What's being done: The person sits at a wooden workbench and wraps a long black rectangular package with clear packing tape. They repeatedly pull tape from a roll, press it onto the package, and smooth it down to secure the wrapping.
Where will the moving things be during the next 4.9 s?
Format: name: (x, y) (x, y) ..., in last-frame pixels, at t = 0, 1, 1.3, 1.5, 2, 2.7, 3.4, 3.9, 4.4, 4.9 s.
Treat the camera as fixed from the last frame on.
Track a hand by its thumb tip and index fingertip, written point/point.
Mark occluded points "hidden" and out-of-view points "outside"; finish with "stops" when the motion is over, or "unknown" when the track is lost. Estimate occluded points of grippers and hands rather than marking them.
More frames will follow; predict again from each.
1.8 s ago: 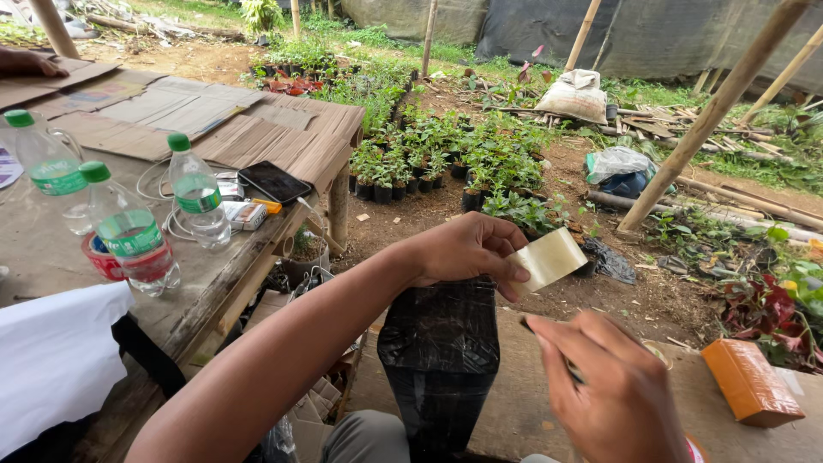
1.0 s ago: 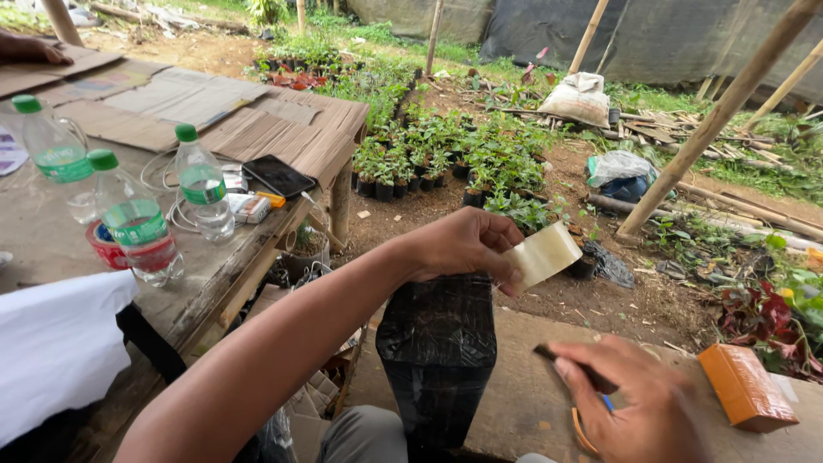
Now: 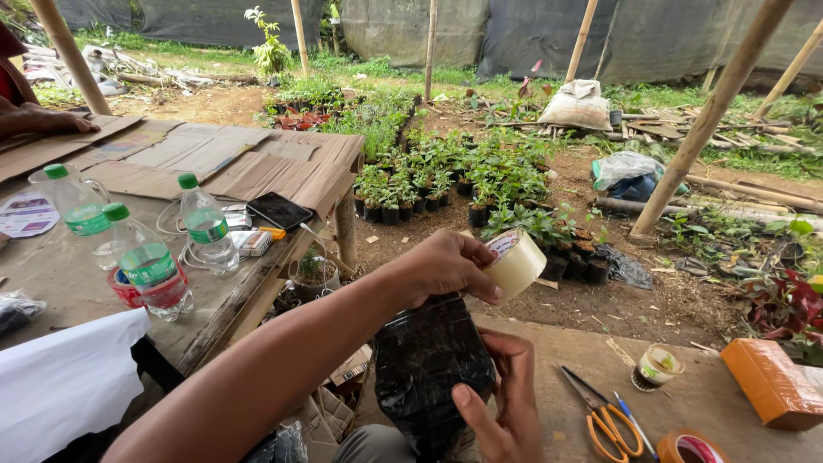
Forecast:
roll of clear packing tape: (513, 264) (476, 201) (481, 201) (488, 196) (496, 197) (490, 196) (486, 199) (488, 199) (489, 186) (553, 170)
long black wrapped package: (435, 369) (413, 375) (413, 375) (413, 375) (413, 375) (413, 375) (413, 375) (413, 375) (423, 373) (493, 366)
left hand: (497, 293)/(495, 268) (482, 243)/(472, 223) (482, 247)/(475, 228) (486, 243)/(480, 225) (497, 241)/(489, 224) (492, 239)/(482, 216) (488, 241)/(476, 219) (487, 238)/(480, 218) (485, 226)/(474, 198) (554, 203)/(540, 181)
right hand: (456, 383)/(479, 336) (458, 314)/(464, 331) (493, 316)/(489, 332) (460, 320)/(457, 283) (464, 313)/(458, 299) (461, 346)/(457, 326) (459, 364)/(473, 310) (456, 365)/(455, 325) (476, 379)/(468, 307) (499, 380)/(548, 288)

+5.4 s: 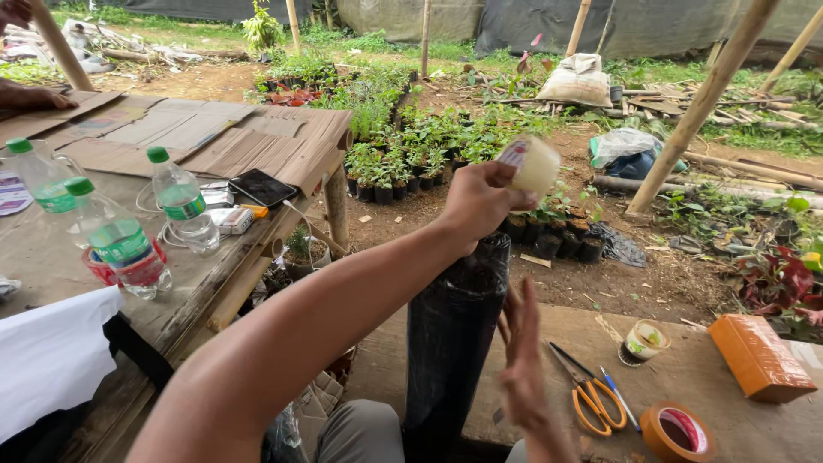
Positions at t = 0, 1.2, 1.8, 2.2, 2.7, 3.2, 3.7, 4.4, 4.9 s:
roll of clear packing tape: (529, 168) (554, 238) (487, 239) (482, 244) (470, 244) (469, 238) (468, 236) (462, 236) (461, 239)
long black wrapped package: (454, 341) (470, 340) (446, 351) stops
left hand: (533, 198)/(524, 179) (452, 159)/(463, 174) (410, 175)/(461, 169) (436, 230)/(448, 209) (424, 217)/(452, 191) (423, 248)/(444, 247) (429, 242)/(449, 229) (412, 205)/(428, 204) (433, 224)/(415, 215)
right hand: (486, 348)/(528, 277) (546, 266)/(562, 245) (489, 256)/(505, 232) (471, 263)/(490, 238) (461, 269)/(489, 246) (461, 264)/(490, 239) (454, 265)/(484, 235) (438, 263)/(478, 243) (428, 270)/(483, 245)

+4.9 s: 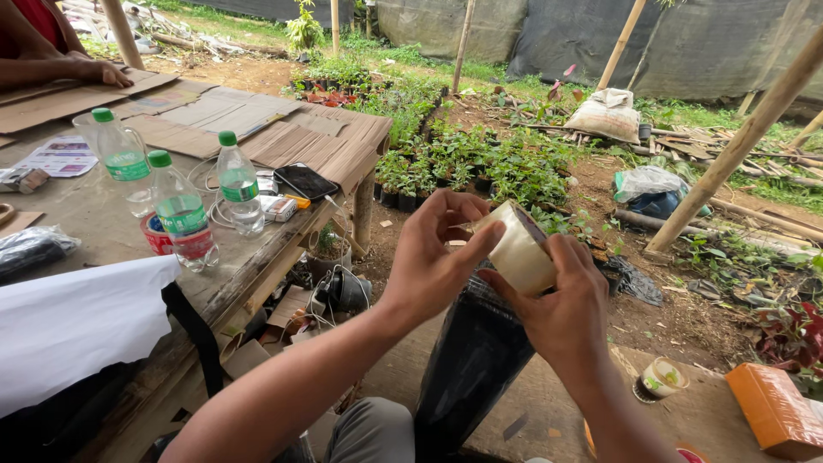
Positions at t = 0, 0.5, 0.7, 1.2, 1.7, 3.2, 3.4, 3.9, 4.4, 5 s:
roll of clear packing tape: (517, 248) (515, 236) (513, 240) (551, 253) (570, 255) (518, 280) (528, 294) (610, 319) (577, 342) (515, 320)
long black wrapped package: (472, 360) (472, 360) (472, 360) (506, 345) (501, 341) (480, 360) (474, 373) (483, 360) (476, 354) (473, 355)
left hand: (494, 231)/(476, 222) (483, 194)/(457, 152) (454, 198)/(432, 183) (485, 266)/(472, 262) (483, 269)/(477, 267) (470, 319)/(460, 285) (448, 267)/(457, 275) (462, 267)/(450, 290) (460, 268)/(448, 287) (486, 337)/(517, 270)
right hand: (480, 274)/(535, 256) (505, 259)/(538, 236) (509, 254)/(539, 236) (551, 262)/(559, 240) (572, 254)/(585, 243) (580, 249)/(571, 257) (582, 257)/(569, 276) (598, 279)/(620, 314) (587, 303)/(574, 313) (545, 279)/(519, 287)

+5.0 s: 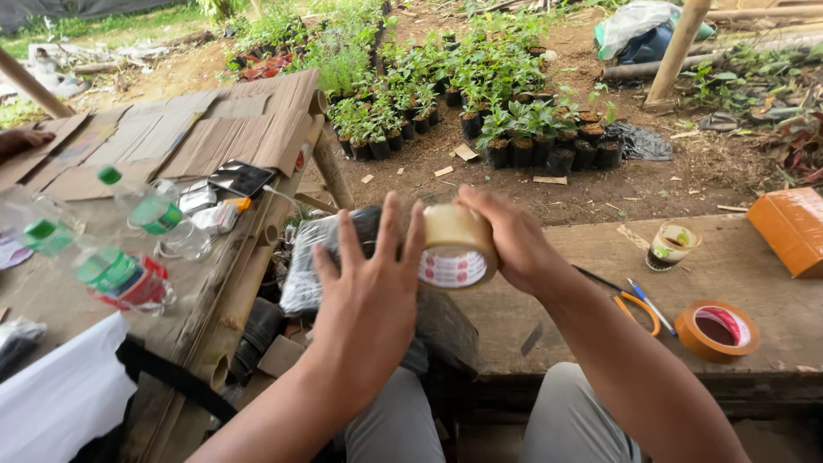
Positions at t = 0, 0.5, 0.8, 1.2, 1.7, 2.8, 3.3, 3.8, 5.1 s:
roll of clear packing tape: (454, 247) (370, 233) (337, 263) (338, 284) (352, 275) (346, 275) (571, 245) (572, 259) (555, 274)
long black wrapped package: (405, 302) (370, 315) (426, 294) (428, 302) stops
left hand: (400, 285)/(412, 201) (337, 278)/(323, 209) (341, 299)/(308, 255) (344, 315)/(321, 283) (326, 306)/(314, 280) (318, 286)/(327, 296) (322, 287)/(329, 296) (326, 287)/(333, 296) (367, 286)/(341, 268)
right hand: (472, 193)/(451, 210) (492, 308)/(481, 323) (519, 260)/(547, 241) (484, 266)/(513, 231) (361, 278)/(359, 267) (354, 287)/(349, 272) (562, 227)/(565, 241) (570, 239)/(574, 253) (565, 253)/(557, 260)

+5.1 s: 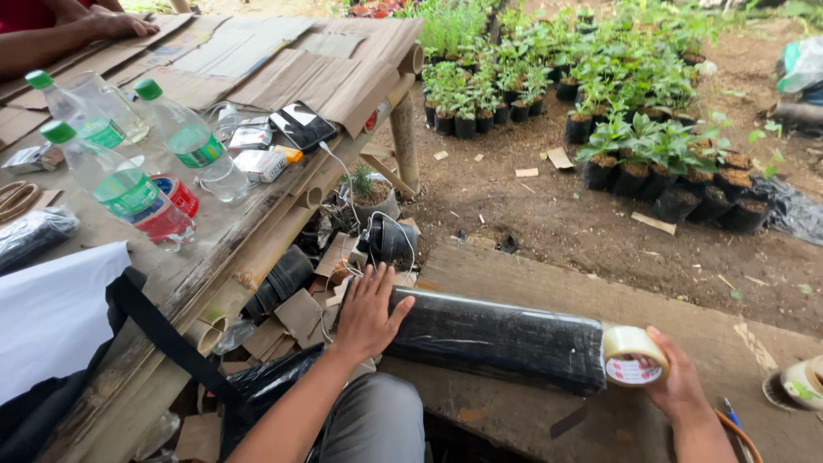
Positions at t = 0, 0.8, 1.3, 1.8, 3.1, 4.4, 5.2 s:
roll of clear packing tape: (633, 356) (631, 362) (634, 365) (634, 366) (520, 220) (573, 294) (603, 300)
long black wrapped package: (476, 337) (476, 337) (476, 337) (470, 345) (525, 358) (467, 352) (454, 359)
left hand: (409, 301)/(387, 269) (482, 329)/(433, 284) (599, 369)/(536, 298) (624, 381)/(594, 333) (510, 272)/(504, 221) (411, 211)/(441, 232) (425, 228)/(433, 255)
right hand: (656, 337)/(642, 341) (654, 338)/(650, 345) (658, 340)/(647, 340) (665, 341)/(651, 341) (464, 145)/(496, 172) (550, 225)/(564, 274) (637, 220)/(605, 241)

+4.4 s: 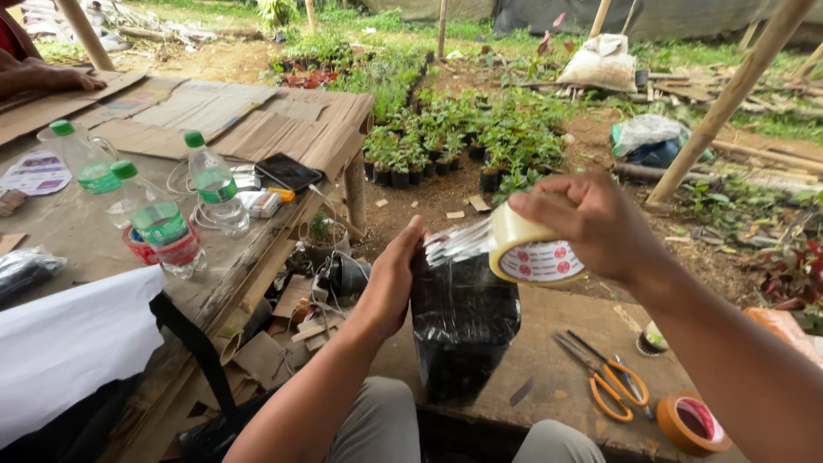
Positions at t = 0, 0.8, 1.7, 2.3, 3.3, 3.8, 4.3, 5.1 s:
roll of clear packing tape: (535, 242) (547, 250) (547, 300) (496, 284) (362, 266) (337, 306) (340, 311) (472, 333)
long black wrapped package: (463, 315) (460, 313) (461, 334) (444, 349) (420, 332) (418, 353) stops
left hand: (418, 220)/(433, 237) (431, 229)/(435, 249) (423, 245)/(416, 264) (446, 281)/(423, 231) (358, 309)/(331, 249) (339, 338)/(316, 296) (304, 308)/(321, 308) (319, 313)/(323, 323)
right hand: (521, 204)/(527, 235) (557, 203)/(543, 219) (546, 261)/(538, 273) (491, 236)/(478, 254) (518, 333)/(536, 329) (458, 325)/(488, 297) (348, 323)/(351, 308) (466, 338)/(481, 335)

